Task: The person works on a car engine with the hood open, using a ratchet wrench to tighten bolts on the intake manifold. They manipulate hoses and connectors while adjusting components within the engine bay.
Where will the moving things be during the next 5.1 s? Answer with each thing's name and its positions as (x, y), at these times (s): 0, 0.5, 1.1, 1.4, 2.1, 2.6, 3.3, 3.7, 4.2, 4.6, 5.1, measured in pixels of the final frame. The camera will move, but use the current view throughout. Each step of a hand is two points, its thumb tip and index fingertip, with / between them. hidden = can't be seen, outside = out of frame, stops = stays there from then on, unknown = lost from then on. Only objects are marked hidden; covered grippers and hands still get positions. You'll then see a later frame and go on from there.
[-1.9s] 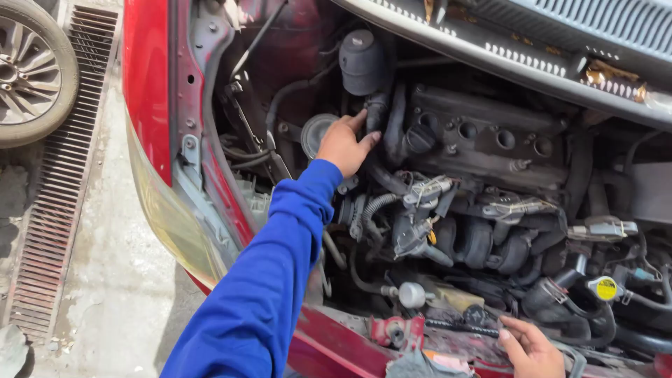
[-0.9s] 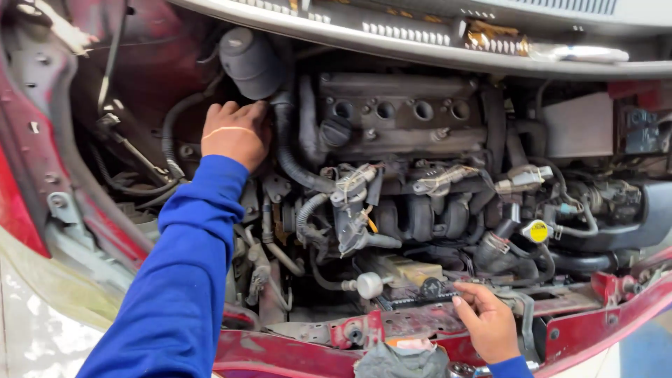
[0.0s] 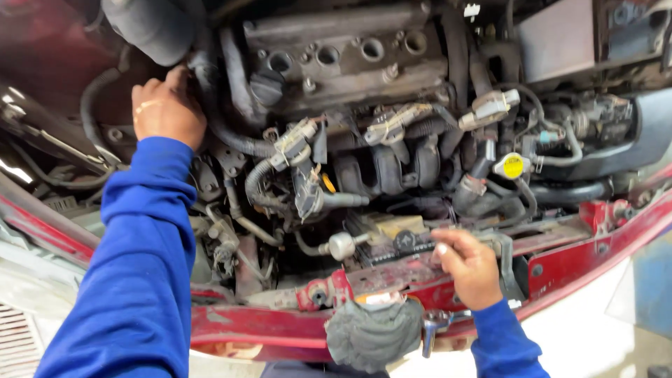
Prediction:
black corrugated wiring hose: (218, 122) (218, 122) (232, 116) (231, 110) (217, 109) (209, 104) (189, 108) (189, 108) (189, 108) (187, 115) (177, 124)
left hand: (186, 98)/(186, 75) (178, 105)/(183, 70) (181, 94)/(183, 57) (184, 87)/(180, 53) (180, 76)/(181, 49) (151, 70)/(163, 57) (163, 69)/(169, 36) (162, 65)/(170, 31) (153, 63)/(161, 31) (106, 39)/(106, 35) (154, 83)/(165, 78)
right hand: (441, 247)/(434, 236) (432, 238)/(422, 222) (198, 51)/(205, 58) (198, 49)/(212, 49) (194, 42)/(203, 45) (198, 33)/(207, 30) (167, 51)/outside (141, 38)/outside (173, 33)/outside (193, 101)/(208, 91) (277, 106)/(276, 92)

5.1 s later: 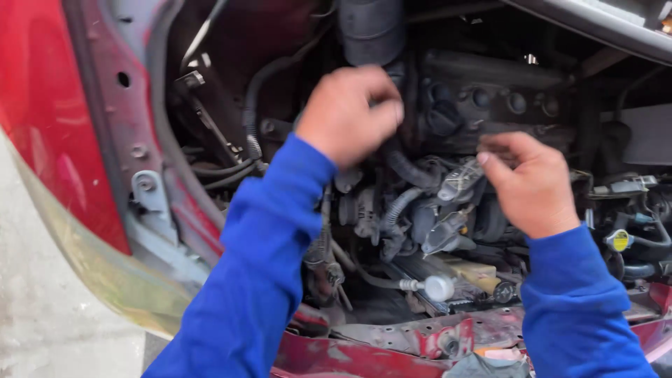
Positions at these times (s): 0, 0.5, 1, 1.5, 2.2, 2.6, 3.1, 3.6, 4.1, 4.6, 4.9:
black corrugated wiring hose: (395, 155) (389, 139) (392, 138) (391, 144) (402, 160) (395, 135) (397, 141) (398, 142) (389, 137) (390, 143) (390, 143)
left hand: (394, 109)/(399, 106) (382, 161)/(389, 167) (382, 131)/(368, 132) (400, 142)/(387, 139) (414, 156)/(399, 147) (400, 154)/(397, 143) (397, 156)/(393, 153) (398, 155)/(392, 155) (393, 151)/(382, 149) outside (483, 281)/(457, 249)
right hand: (481, 157)/(482, 142) (471, 240)/(464, 228) (411, 242)/(426, 215) (445, 217)/(480, 197) (500, 294)/(508, 268) (497, 317)/(491, 297) (493, 327)/(490, 306) (496, 330)/(486, 309) (594, 345)/(586, 329) outside/(548, 372) outside/(561, 372)

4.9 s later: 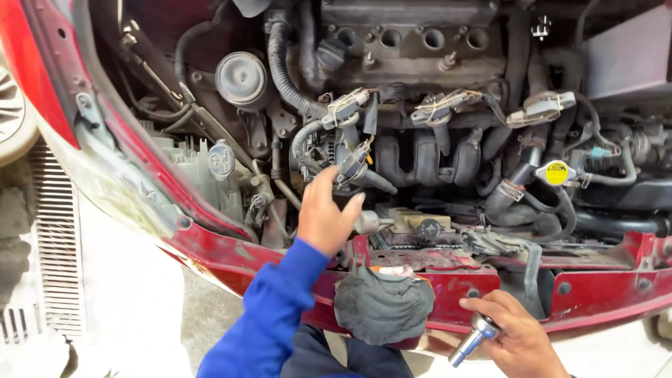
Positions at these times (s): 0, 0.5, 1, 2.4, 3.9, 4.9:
chrome ratchet wrench with socket: (485, 328) (484, 318) (545, 262) (456, 170) (456, 172) (451, 179)
left hand: (359, 197)/(337, 168) (370, 163)/(347, 150) (351, 170)/(335, 156) (440, 171)/(431, 169) (441, 167)/(438, 165) (461, 181)/(432, 179)
right hand: (481, 338)/(464, 302) (482, 330)/(462, 300) (517, 271)/(521, 241) (484, 156)/(469, 163) (477, 155)/(468, 159) (479, 159)/(476, 162)

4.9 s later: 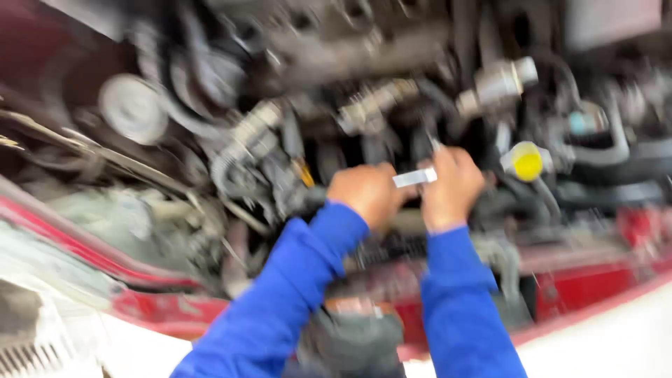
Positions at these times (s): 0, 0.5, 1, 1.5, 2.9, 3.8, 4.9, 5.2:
chrome ratchet wrench with socket: (407, 180) (415, 178) (410, 169) (417, 168) (407, 174) (415, 160) (407, 180) (412, 142)
left hand: (412, 189)/(383, 187) (415, 185)/(396, 185) (441, 167)/(440, 164) (452, 183)/(451, 181) (418, 186)/(396, 183) (435, 162)/(420, 165) (410, 188)/(395, 191) (459, 152)/(447, 159)

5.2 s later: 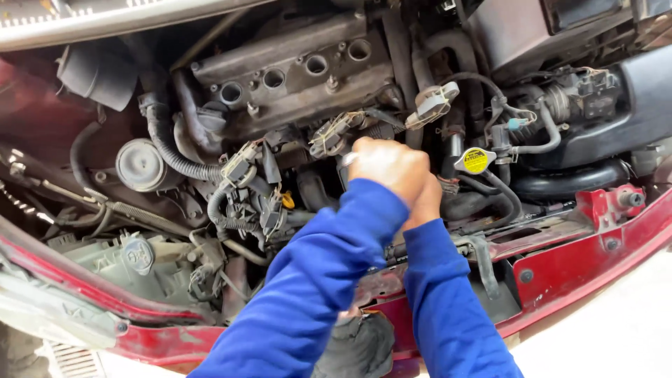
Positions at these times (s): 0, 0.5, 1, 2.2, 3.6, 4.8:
chrome ratchet wrench with socket: (378, 166) (379, 186) (382, 202) (381, 207) (387, 189) (393, 201)
left hand: (414, 167)/(406, 175) (392, 185)/(385, 188) (384, 206)/(376, 215) (384, 211)/(380, 208) (384, 193)/(376, 194) (397, 204)/(396, 199)

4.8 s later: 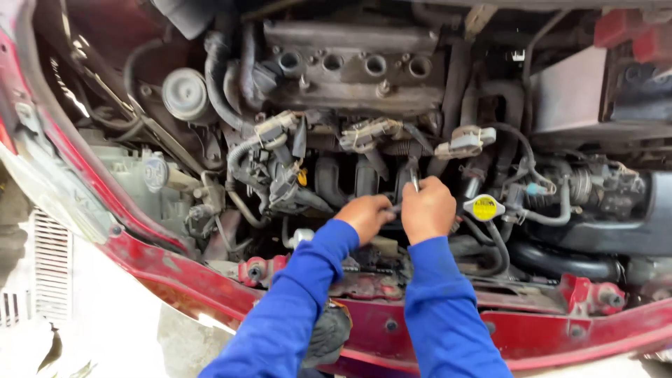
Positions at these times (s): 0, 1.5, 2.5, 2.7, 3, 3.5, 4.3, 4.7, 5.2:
chrome ratchet wrench with socket: (388, 210) (388, 179) (387, 204) (377, 187) (383, 205) (387, 196) (377, 211) (379, 209) (272, 261)
left hand: (391, 214)/(392, 210) (412, 191)/(408, 190) (392, 209)/(388, 202) (394, 195)/(391, 193) (390, 208)/(382, 201) (388, 202)/(386, 196) (408, 211)/(393, 205) (418, 221)/(394, 212) (314, 273)/(283, 262)
right hand: (412, 186)/(417, 189) (426, 195)/(425, 197) (416, 178)/(401, 185) (412, 182)/(416, 189) (417, 178)/(402, 185) (413, 178)/(410, 186) (407, 182)/(419, 183) (418, 168)/(409, 175) (414, 170)/(418, 177)

